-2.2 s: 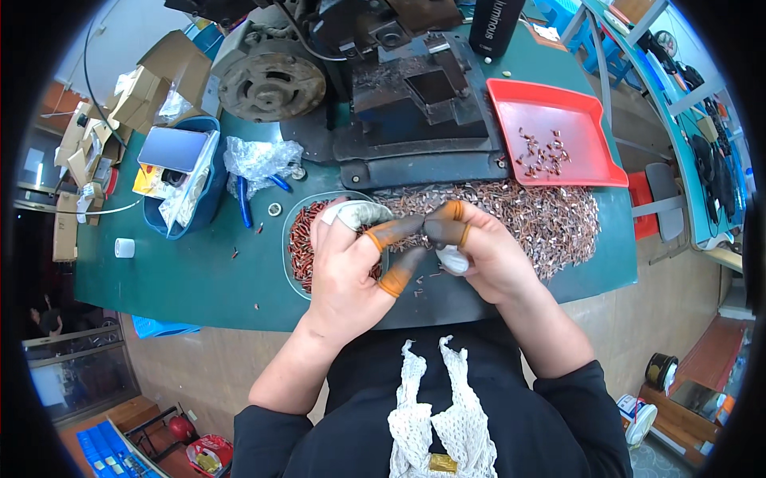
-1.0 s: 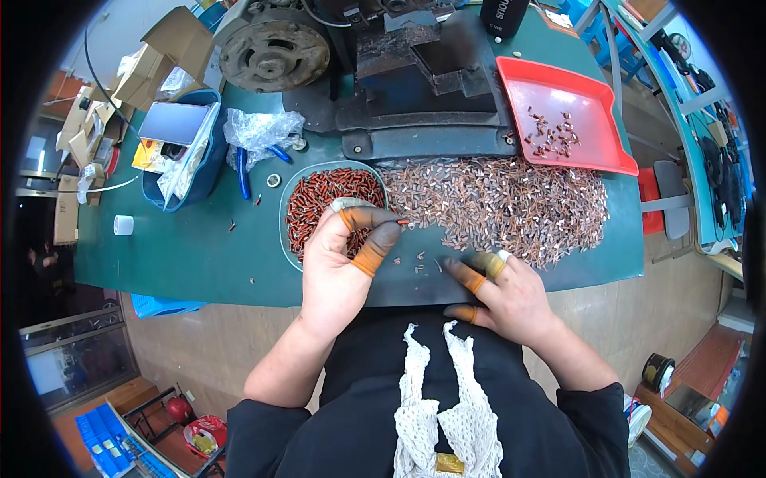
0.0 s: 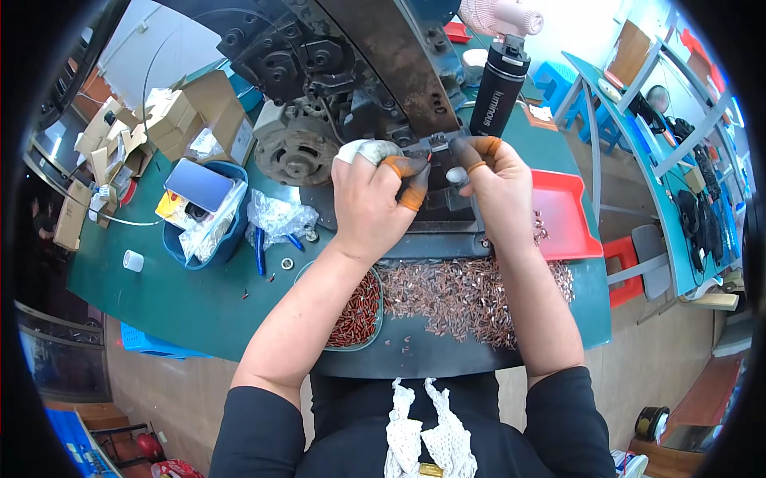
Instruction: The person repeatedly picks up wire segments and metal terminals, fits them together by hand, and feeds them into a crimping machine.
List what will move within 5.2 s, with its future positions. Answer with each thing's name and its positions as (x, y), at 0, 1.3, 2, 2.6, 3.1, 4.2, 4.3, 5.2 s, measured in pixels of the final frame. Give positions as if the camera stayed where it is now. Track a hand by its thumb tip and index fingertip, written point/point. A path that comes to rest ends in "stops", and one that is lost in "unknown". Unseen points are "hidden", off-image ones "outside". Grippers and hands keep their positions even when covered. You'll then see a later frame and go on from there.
red wire segment: hidden hidden hidden hidden hidden (428, 320) (413, 322) (401, 314)
left hand: (418, 173)/(413, 165) (435, 168)/(427, 160) (435, 167)/(428, 158) (425, 184)/(421, 176) (361, 290)/(356, 281) (418, 333)/(409, 313) (415, 333)/(402, 316) (395, 322)/(390, 309)
right hand: (455, 146)/(454, 145) (450, 147)/(453, 149) (450, 148)/(451, 149) (447, 162)/(448, 159) (512, 248)/(513, 238) (434, 320)/(434, 319) (444, 333)/(446, 322) (439, 367)/(435, 344)

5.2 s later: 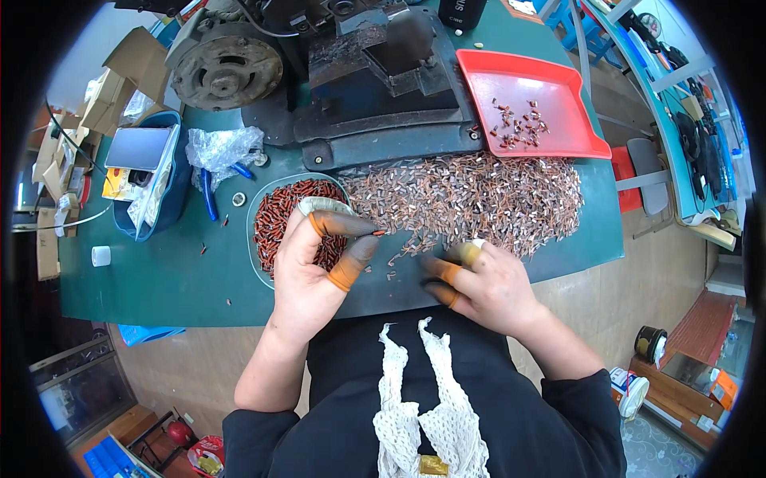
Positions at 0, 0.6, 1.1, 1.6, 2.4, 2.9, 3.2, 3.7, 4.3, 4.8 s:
red wire segment: (378, 233) (390, 180) (404, 31) (395, 19) (396, 18) hidden hidden hidden hidden hidden
red wire segment: hidden hidden hidden hidden hidden hidden hidden hidden (347, 220) (394, 249)
left hand: (373, 244)/(364, 229) (375, 196)/(367, 178) (394, 59)/(379, 45) (392, 50)/(378, 46) (390, 45)/(378, 41) (341, 186)/(331, 167) (334, 218)/(328, 204) (336, 223)/(329, 209) (333, 234)/(337, 218) (390, 259)/(379, 245)
right hand: (435, 291)/(428, 264) (455, 209)/(461, 205) (428, 18)/(424, 17) (416, 23)/(418, 21) (414, 27)/(419, 25) (471, 65)/(471, 63) (501, 136)/(503, 129) (396, 214)/(391, 200) (357, 225)/(358, 217) (447, 237)/(441, 222)

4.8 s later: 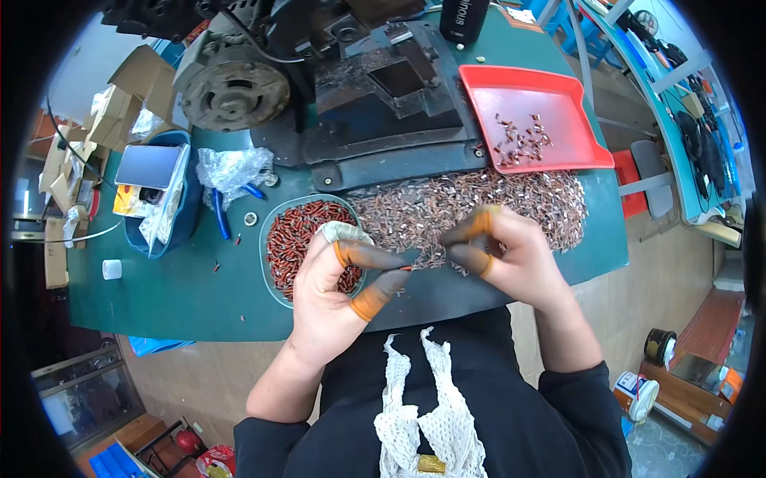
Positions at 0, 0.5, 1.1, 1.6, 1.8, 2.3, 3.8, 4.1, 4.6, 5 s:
red wire segment: (406, 269) (402, 271) (422, 274) (449, 216) (438, 171) (405, 63) (401, 43) (401, 40) hidden hidden
small copper terminal: hidden hidden hidden hidden hidden (439, 55) (407, 39) (408, 38) hidden hidden
left hand: (402, 279)/(391, 266) (397, 282)/(387, 271) (418, 285)/(404, 271) (442, 224)/(433, 212) (437, 211)/(430, 201) (391, 84)/(378, 69) (393, 83)/(386, 64) (348, 201)/(340, 181) (345, 240)/(335, 225) (343, 232)/(337, 224)
right hand: (456, 256)/(450, 242) (477, 307)/(474, 295) (467, 326)/(465, 312) (450, 241)/(456, 223) (448, 235)/(455, 219) (457, 64)/(451, 64) (415, 42)/(419, 41) (421, 53)/(430, 41) (408, 50)/(425, 40) (416, 43)/(418, 39)

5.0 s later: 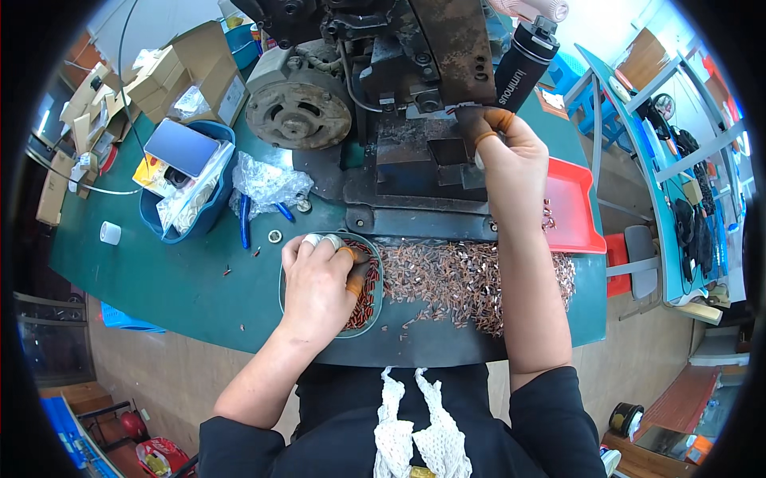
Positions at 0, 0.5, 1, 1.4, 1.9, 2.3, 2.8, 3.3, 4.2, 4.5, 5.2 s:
red wire segment: hidden (394, 266) (379, 271) (396, 282) (401, 290) (405, 282) (457, 172) (459, 117) (457, 115) hidden hidden
small copper terminal: hidden hidden hidden hidden (435, 339) (456, 264) (479, 136) (463, 114) (463, 114) hidden hidden
left hand: (359, 269)/(355, 261) (383, 277)/(381, 265) (368, 279)/(369, 266) (389, 292)/(389, 276) (396, 300)/(385, 288) (399, 294)/(388, 283) (434, 187)/(436, 177) (446, 142)/(441, 132) (448, 140)/(445, 131) (448, 141)/(447, 132) (358, 279)/(345, 242)
right hand: (469, 120)/(470, 115) (453, 251)/(454, 233) (393, 274)/(390, 274) (404, 287)/(400, 285) (460, 353)/(452, 343) (447, 375)/(445, 360) (487, 150)/(488, 144) (471, 125)/(475, 117) (470, 126)/(474, 118) (471, 129)/(479, 125) (540, 223)/(544, 208)

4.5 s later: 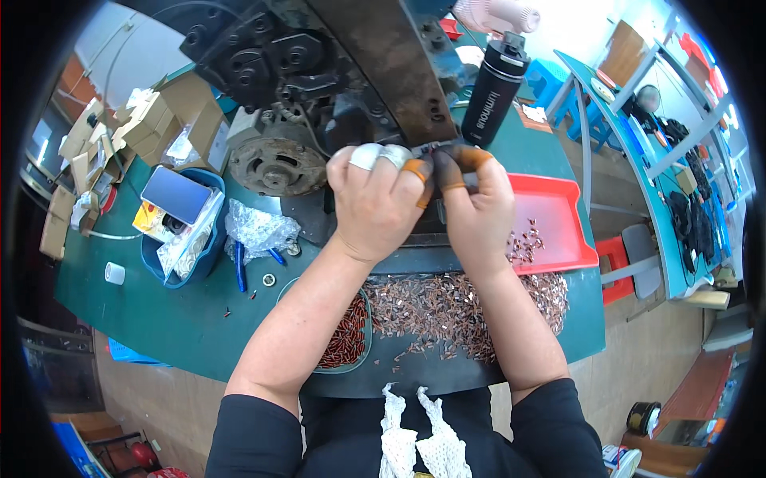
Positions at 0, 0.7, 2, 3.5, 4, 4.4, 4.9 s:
red wire segment: hidden hidden (376, 322) (366, 288) (364, 306) (372, 293) (423, 178)
small copper terminal: hidden hidden hidden hidden hidden (432, 380) (430, 156)
left hand: (418, 177)/(413, 171) (346, 318)/(331, 284) (370, 330)/(364, 309) (364, 301)/(358, 286) (360, 320)/(351, 302) (363, 305)/(358, 294) (411, 199)/(403, 197)
right hand: (437, 163)/(446, 157) (521, 244)/(525, 229) (389, 325)/(388, 329) (453, 380)/(451, 370) (441, 396)/(442, 376) (444, 385)/(446, 376) (445, 158)/(446, 150)

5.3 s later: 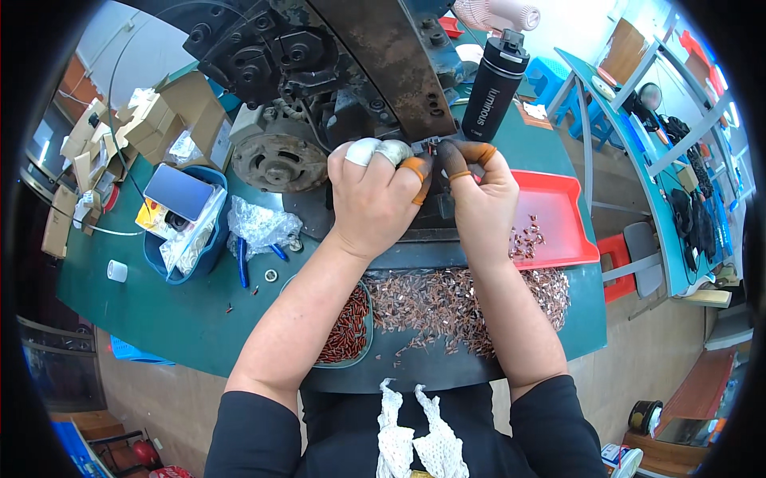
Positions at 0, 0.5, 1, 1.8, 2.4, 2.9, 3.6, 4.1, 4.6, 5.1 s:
red wire segment: hidden hidden hidden hidden (330, 293) (330, 303) (388, 335) (379, 335) (375, 331) (390, 289)
left hand: (419, 173)/(415, 170) (420, 173)/(418, 167) (419, 170)/(415, 167) (351, 310)/(340, 290) (323, 305)/(323, 292) (324, 310)/(319, 290) (385, 343)/(379, 329) (373, 343)/(365, 335) (372, 342)/(364, 331) (382, 299)/(375, 288)
right hand: (444, 153)/(447, 149) (443, 156)/(447, 151) (439, 159)/(445, 156) (497, 264)/(498, 247) (389, 310)/(384, 294) (338, 308)/(335, 304) (450, 351)/(453, 340) (444, 355)/(450, 346) (445, 377)/(444, 356) (465, 349)/(471, 343)

